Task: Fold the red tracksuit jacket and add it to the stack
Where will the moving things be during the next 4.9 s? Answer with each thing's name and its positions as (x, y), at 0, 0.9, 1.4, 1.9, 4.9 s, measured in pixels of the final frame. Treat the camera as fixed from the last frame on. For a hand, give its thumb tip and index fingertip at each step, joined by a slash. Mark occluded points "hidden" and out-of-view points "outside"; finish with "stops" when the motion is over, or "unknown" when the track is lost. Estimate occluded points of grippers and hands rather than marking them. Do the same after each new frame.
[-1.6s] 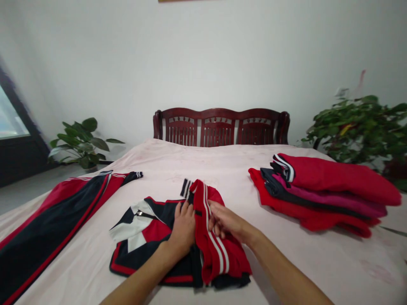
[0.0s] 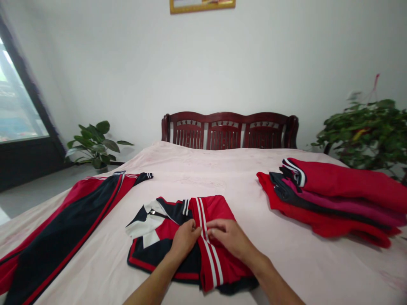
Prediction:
red, navy and white tracksuit jacket: (191, 241) (192, 244) (202, 238) (195, 230) hidden
left hand: (197, 226)/(194, 231) (205, 227)/(205, 211) (215, 231)/(217, 217) (181, 205)/(189, 211) (202, 230)/(199, 220)
right hand: (216, 226)/(208, 225) (232, 235)/(226, 220) (224, 220)/(226, 202) (187, 231)/(185, 217) unknown

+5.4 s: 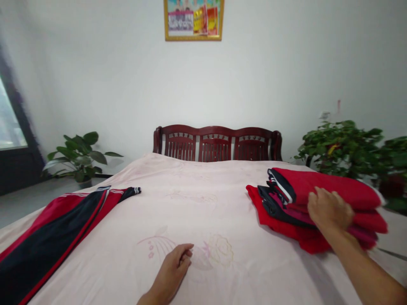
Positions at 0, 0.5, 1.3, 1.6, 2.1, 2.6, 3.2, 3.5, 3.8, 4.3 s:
red, navy and white tracksuit jacket: (54, 230) (54, 230) (39, 261) (171, 234) (172, 240) stops
left hand: (189, 258)/(194, 247) (159, 256)/(169, 240) (89, 219)/(80, 225) (157, 211)/(162, 200) (150, 280)/(157, 248) (140, 260)/(154, 243) (135, 225)/(120, 219) (136, 231)/(137, 227) (132, 232)/(132, 226) (125, 230)/(121, 223)
right hand: (313, 191)/(311, 182) (238, 248)/(236, 239) (240, 247)/(236, 238) unknown

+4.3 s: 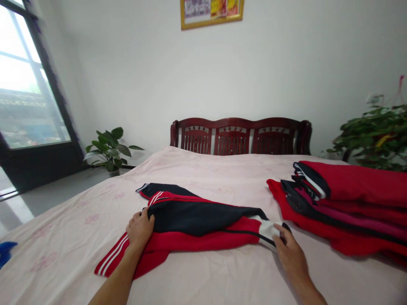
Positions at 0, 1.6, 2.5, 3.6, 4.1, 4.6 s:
red, navy and white tracksuit jacket: (194, 224) (196, 226) (195, 226) (182, 217) (175, 239) (208, 197)
left hand: (151, 213)/(147, 207) (158, 218)/(156, 207) (159, 218)/(153, 204) (116, 191)/(107, 187) (123, 144)/(107, 133) (159, 209)/(159, 204)
right hand: (276, 232)/(274, 225) (280, 233)/(283, 223) (275, 233)/(271, 226) (279, 224)/(271, 217) (277, 206)/(270, 204) (273, 228)/(269, 220)

